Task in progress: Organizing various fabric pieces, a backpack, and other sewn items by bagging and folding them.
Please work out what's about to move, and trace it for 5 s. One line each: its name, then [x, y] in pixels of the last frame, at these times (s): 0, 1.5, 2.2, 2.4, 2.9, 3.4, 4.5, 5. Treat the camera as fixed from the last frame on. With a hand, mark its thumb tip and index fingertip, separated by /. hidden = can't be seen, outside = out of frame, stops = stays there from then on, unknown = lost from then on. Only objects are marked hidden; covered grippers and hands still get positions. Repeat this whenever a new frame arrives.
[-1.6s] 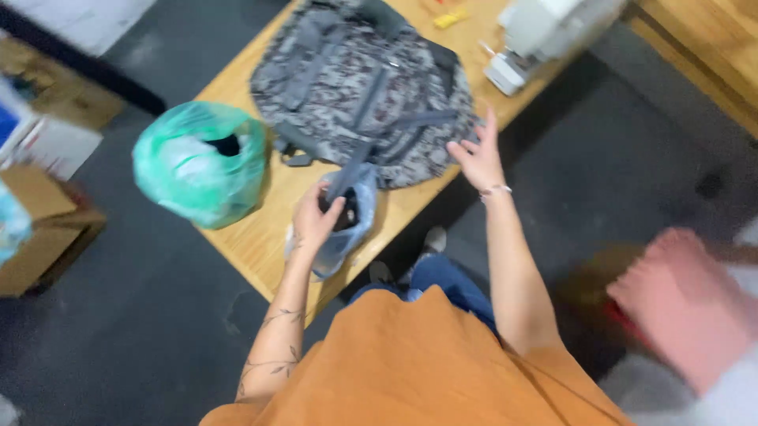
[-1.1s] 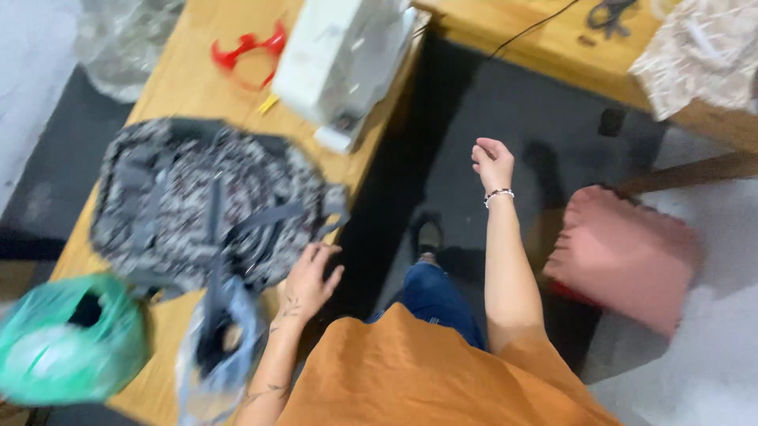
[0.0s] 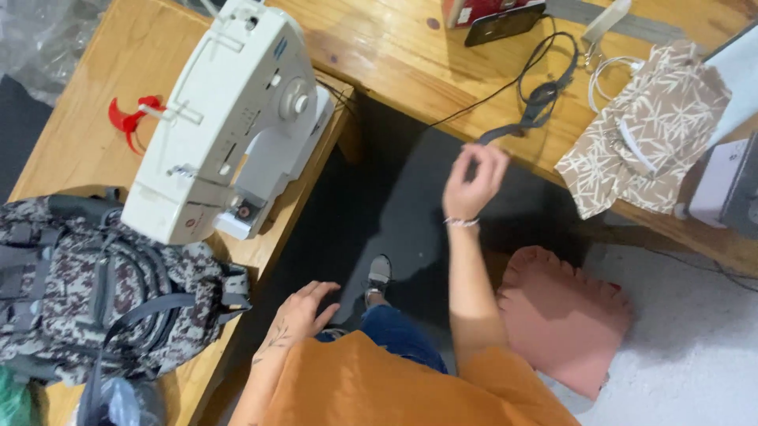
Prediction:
wide grey zipper tape: [128, 317] [128, 317] [125, 340] [122, 347] [118, 343] [85, 362] outside [20, 342]
thin grey zipper strip: [521, 118] [125, 405] [195, 317] [140, 322] [95, 337] [48, 382] outside outside
left hand: [338, 308]/[339, 287] outside [175, 302]/[170, 303] [107, 332]/[98, 336] [77, 361]/[66, 356] outside outside outside
right hand: [469, 150]/[467, 149] [133, 370]/[133, 346] [182, 319]/[188, 301] [157, 318]/[161, 299] [109, 326]/[106, 306] [64, 360]/[62, 347] outside unknown

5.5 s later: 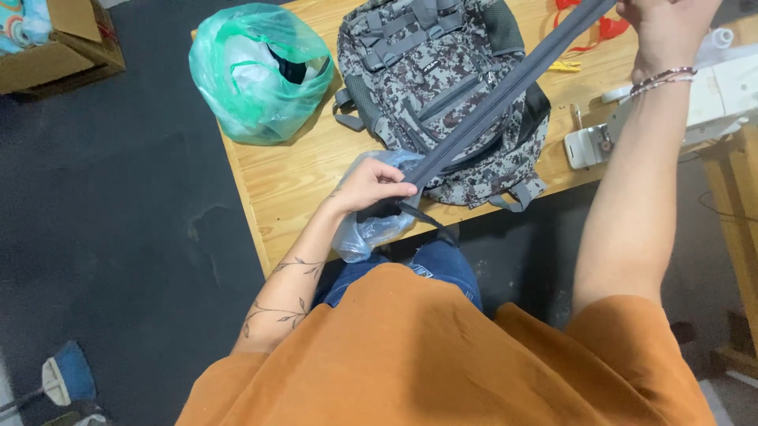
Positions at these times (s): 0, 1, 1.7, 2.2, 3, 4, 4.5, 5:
wide grey zipper tape: [503, 95] [492, 101] [474, 134] [386, 133] [336, 119] [313, 153] [316, 158] [313, 159]
thin grey zipper strip: [417, 214] [404, 212] [409, 213] [398, 149] [366, 123] [346, 140] [284, 109] [255, 121]
left hand: [415, 191]/[402, 198] [382, 174]/[376, 178] [386, 182]/[388, 185] [363, 153]/[372, 153] [326, 109]/[333, 102] [262, 124]/[265, 117] [240, 127]/[244, 115] [235, 128]/[238, 120]

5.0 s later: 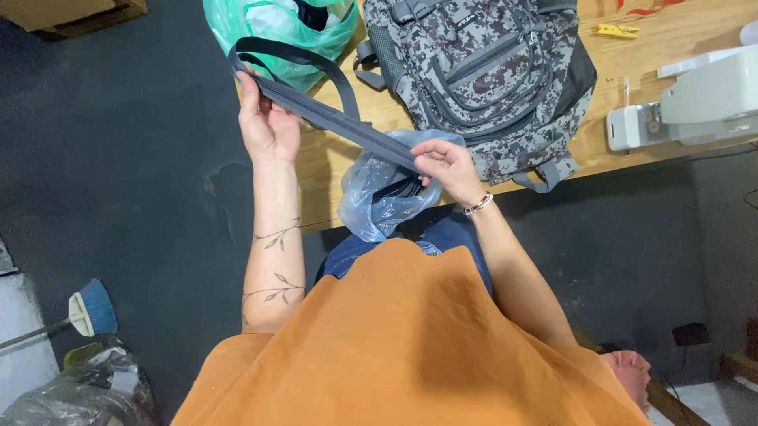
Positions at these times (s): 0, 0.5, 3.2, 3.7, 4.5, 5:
wide grey zipper tape: [326, 116] [329, 119] hidden hidden [380, 125] [376, 108]
thin grey zipper strip: [267, 69] [265, 72] hidden hidden [326, 99] [326, 99]
metal scissors: hidden hidden outside outside [701, 187] [426, 188]
right hand: [417, 159]/[412, 155] [411, 162]/[417, 151] outside outside [604, 209]/[616, 212] [442, 227]/[436, 231]

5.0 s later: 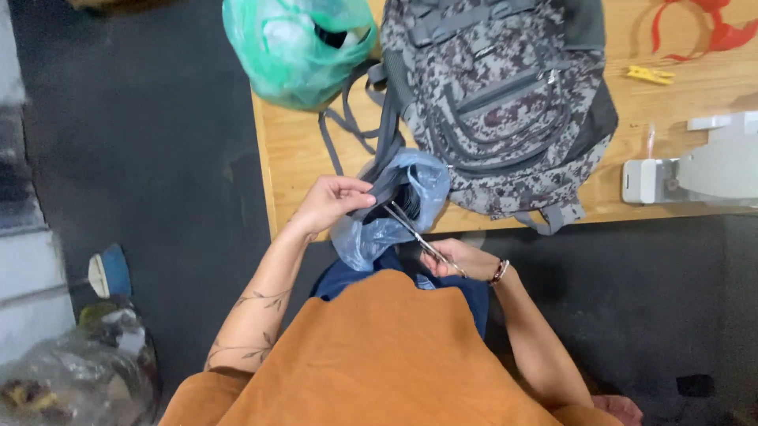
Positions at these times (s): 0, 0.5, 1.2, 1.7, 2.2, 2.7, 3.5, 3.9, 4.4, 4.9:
wide grey zipper tape: [387, 142] [383, 149] [377, 151] [374, 149] [374, 146] [357, 164] [345, 169] [335, 185] [392, 112] [446, 101]
metal scissors: [420, 239] [400, 224] [388, 224] [382, 228] [380, 226] [476, 175] [469, 146] [454, 168] stops
left hand: [375, 204]/[372, 186] [369, 221]/[371, 200] [361, 216]/[367, 202] [353, 214]/[360, 202] [350, 213]/[357, 200] [306, 173]/[302, 148] [279, 161]/[282, 155] [273, 184]/[278, 179] [200, 130]/[196, 124] [341, 154]/[325, 118]
right hand: [436, 271]/[432, 268] [402, 261]/[409, 256] [383, 256]/[397, 254] [376, 255]/[395, 257] [375, 250]/[400, 254] [442, 197]/[456, 213] [465, 179]/[475, 160] [337, 208]/[347, 198] [643, 113]/[619, 98] [472, 158]/[490, 144]

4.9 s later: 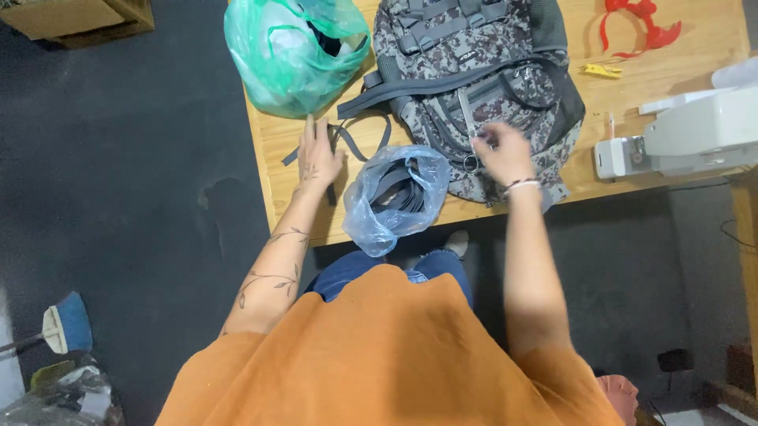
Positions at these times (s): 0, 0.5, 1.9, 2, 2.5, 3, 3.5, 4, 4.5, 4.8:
small blue plastic bag: [396, 198] [396, 198] [399, 184] [398, 183] [383, 182] [372, 204] [385, 225] [420, 147] [386, 197] [377, 206]
left hand: [343, 151]/[326, 117] [344, 149]/[344, 145] [367, 184]/[368, 180] [366, 184]/[363, 183] [365, 188]/[353, 188] [401, 219]/[398, 164] [402, 209]/[406, 209] [407, 133]/[392, 140] [394, 194]/[392, 194] [390, 199]/[390, 203]
right hand: [469, 141]/[482, 128] [433, 158]/[437, 130] [467, 160]/[462, 147] [499, 136]/[512, 120] [417, 199]/[425, 183] [356, 206]/[360, 217] [502, 142]/[499, 166] [369, 208]/[377, 203] [396, 176]/[388, 170] [395, 198]/[394, 187]

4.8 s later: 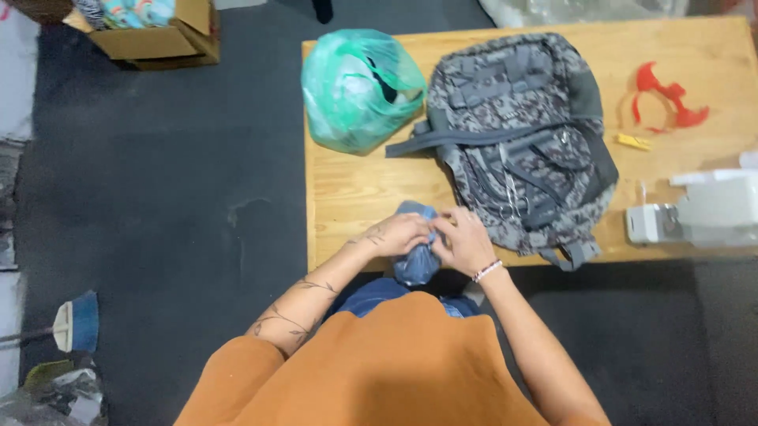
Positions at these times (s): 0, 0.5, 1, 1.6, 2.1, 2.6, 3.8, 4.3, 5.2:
green plastic bag: [361, 90] [361, 90] [352, 83] [343, 195] [347, 212] [346, 229] [448, 254] [356, 194] [385, 239]
small blue plastic bag: [416, 244] [416, 221] [419, 211] [334, 193] [320, 240] hidden hidden hidden hidden
left hand: [427, 238]/[426, 242] [370, 122]/[371, 108] [370, 159]/[367, 159] [372, 255]/[374, 253] [343, 235]/[352, 233] [360, 242]/[359, 166] [463, 190]/[471, 192] [387, 199]/[391, 196] [400, 245]/[400, 245]
right hand: [432, 238]/[432, 228] [424, 223]/[437, 205] [415, 218]/[424, 194] [337, 219]/[323, 195] [371, 182]/[385, 130] [370, 190]/[350, 211] [482, 161]/[481, 183] [400, 211]/[404, 201] [407, 236]/[399, 228]

